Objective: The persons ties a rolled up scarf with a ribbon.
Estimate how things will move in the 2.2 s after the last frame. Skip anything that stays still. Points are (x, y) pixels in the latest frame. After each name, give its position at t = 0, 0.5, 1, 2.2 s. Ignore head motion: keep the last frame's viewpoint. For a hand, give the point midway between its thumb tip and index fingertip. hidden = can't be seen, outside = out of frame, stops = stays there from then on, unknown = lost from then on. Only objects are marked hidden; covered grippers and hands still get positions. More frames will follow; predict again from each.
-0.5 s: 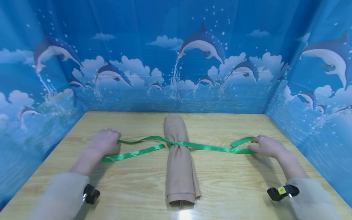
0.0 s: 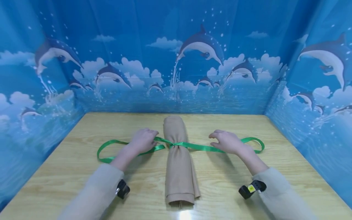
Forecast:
left hand: (157, 139) (162, 144) (160, 146) (154, 146)
right hand: (210, 142) (194, 146) (193, 148) (197, 145)

